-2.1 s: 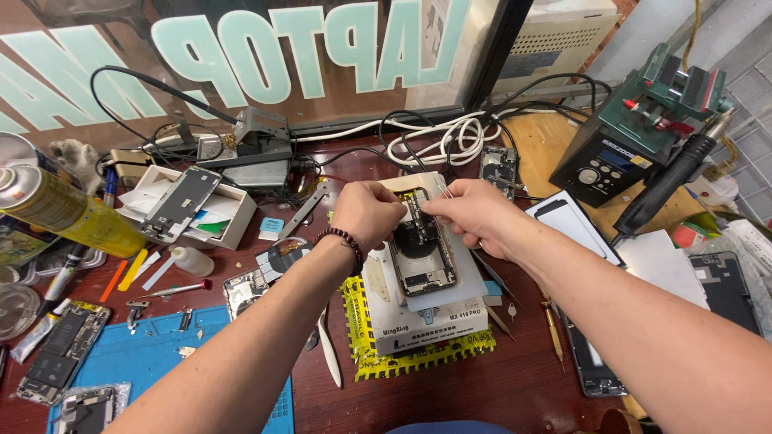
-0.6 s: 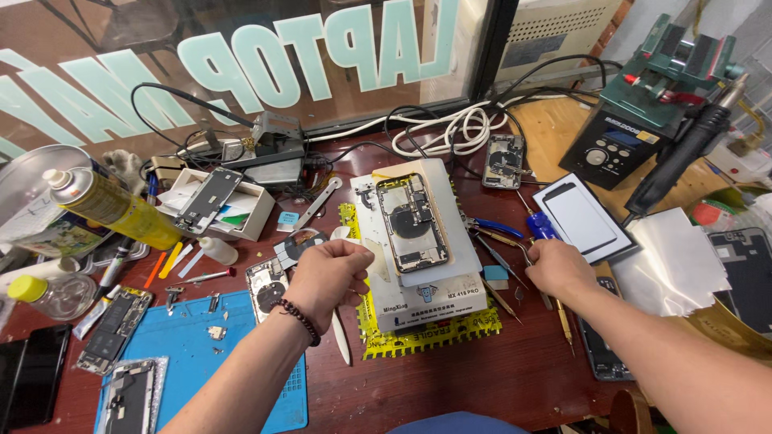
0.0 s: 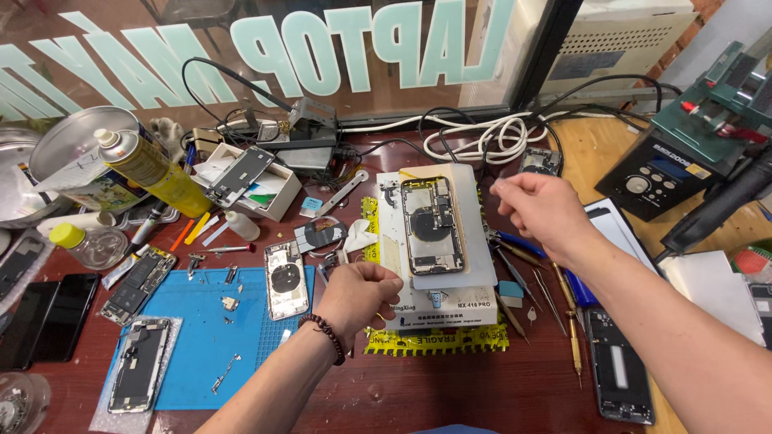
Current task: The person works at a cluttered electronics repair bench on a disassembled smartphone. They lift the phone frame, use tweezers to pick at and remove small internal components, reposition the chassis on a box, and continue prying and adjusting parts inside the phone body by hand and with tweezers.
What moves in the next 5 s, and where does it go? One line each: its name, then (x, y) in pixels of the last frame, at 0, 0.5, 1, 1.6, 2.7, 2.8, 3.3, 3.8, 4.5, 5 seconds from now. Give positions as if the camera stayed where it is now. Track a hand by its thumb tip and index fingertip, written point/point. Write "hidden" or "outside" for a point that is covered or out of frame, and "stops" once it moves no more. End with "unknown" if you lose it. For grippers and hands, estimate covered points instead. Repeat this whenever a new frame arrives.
black L-shaped phone battery: (320, 234) (336, 239) (355, 230) (390, 214) (432, 233) stops
left hand: (397, 283)/(396, 287) (321, 252)/(323, 240) (326, 253)/(323, 246) (378, 215)/(382, 218) (420, 234)/(410, 218) (422, 232)/(411, 218) (422, 233)/(414, 218) (420, 229)/(409, 211) (433, 234)/(406, 207) (437, 234)/(413, 206)
right hand: (500, 188)/(497, 198) (518, 195)/(516, 202) (524, 215)/(523, 221) (505, 209)/(503, 216) (457, 239)/(451, 225) (459, 240)/(454, 225) (462, 237)/(450, 225) (471, 240)/(452, 226) (467, 239)/(454, 223) (468, 245)/(454, 221)

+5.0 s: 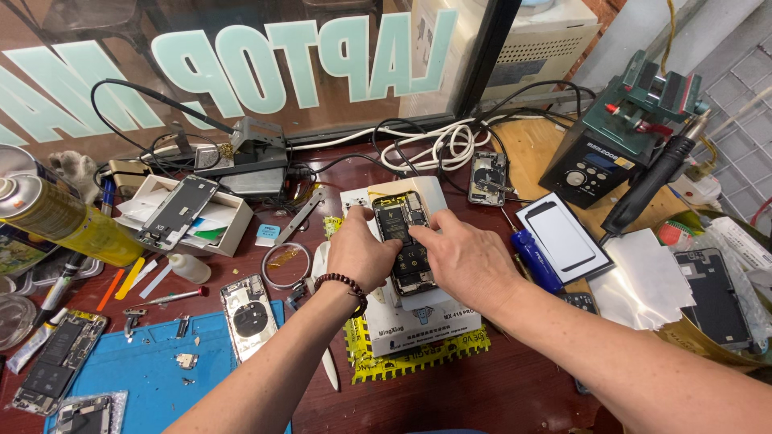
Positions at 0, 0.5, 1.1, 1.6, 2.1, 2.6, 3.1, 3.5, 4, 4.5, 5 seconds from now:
open gold-edged phone chassis: (407, 244) (406, 242) (410, 244) (409, 246) (403, 233) (406, 233) (392, 238) stops
left hand: (400, 243)/(371, 218) (400, 243)/(372, 218) (371, 209)/(372, 202) (377, 201)/(379, 200) (350, 205)/(357, 199) (375, 260)/(368, 247) (393, 257)/(368, 230) (394, 256)/(374, 234) stops
right hand: (432, 250)/(416, 228) (430, 249)/(415, 231) (439, 252)/(436, 236) (415, 306)/(431, 222) (443, 235)/(438, 245) (435, 209)/(438, 193) (408, 230)/(395, 196) (410, 230)/(393, 201) stops

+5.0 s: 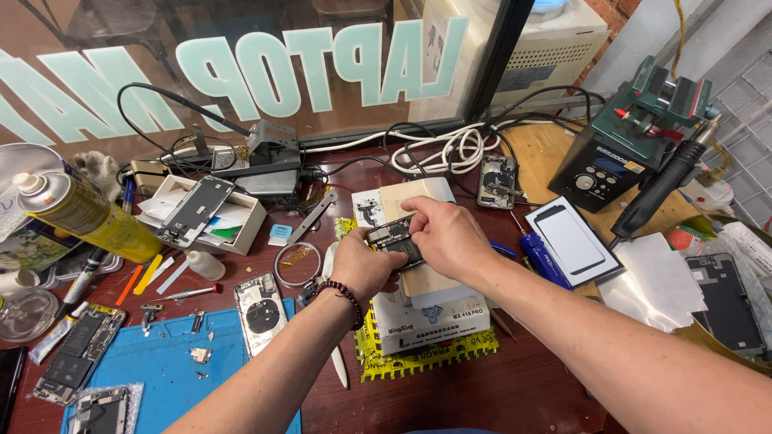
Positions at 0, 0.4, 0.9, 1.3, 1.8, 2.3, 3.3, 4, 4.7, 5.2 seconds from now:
open gold-edged phone chassis: (402, 241) (406, 240) (416, 242) (420, 241) (410, 244) stops
black L-shaped phone battery: (403, 250) (407, 248) (415, 250) (421, 250) (410, 250) stops
black phone display panel: (195, 211) (195, 211) (195, 211) (205, 212) (269, 173) (400, 178) (414, 202) stops
left hand: (406, 257)/(386, 238) (406, 255)/(381, 235) (183, 202)/(184, 188) (218, 219)/(181, 214) (260, 179)/(251, 172) (373, 203)/(375, 195) (388, 208)/(392, 199) stops
right hand: (418, 234)/(403, 207) (422, 229)/(411, 201) (432, 214)/(428, 199) (452, 218)/(446, 205) (422, 166)/(421, 135) (424, 174)/(419, 167) (430, 238)/(416, 229) (432, 246)/(411, 237) (429, 237)/(415, 232) (430, 246)/(414, 235)

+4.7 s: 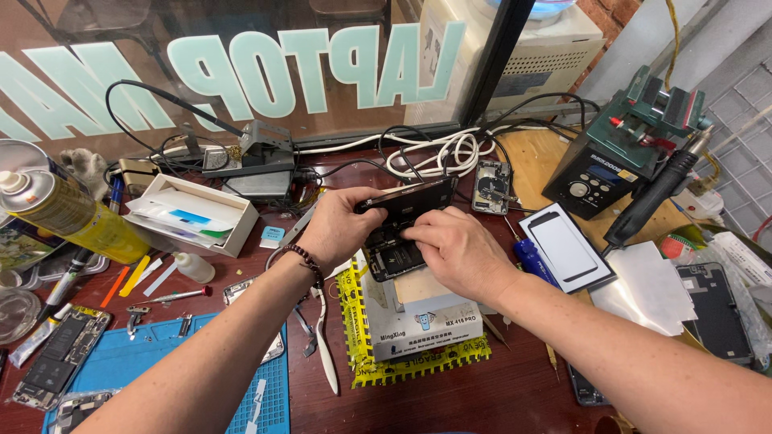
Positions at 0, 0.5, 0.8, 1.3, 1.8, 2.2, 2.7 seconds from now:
right hand: (423, 243)/(409, 237) (424, 251)/(408, 241) (427, 248)/(407, 237) (424, 251)/(406, 238) (426, 255)/(406, 245) (418, 254)/(421, 255) (471, 227)/(467, 216)

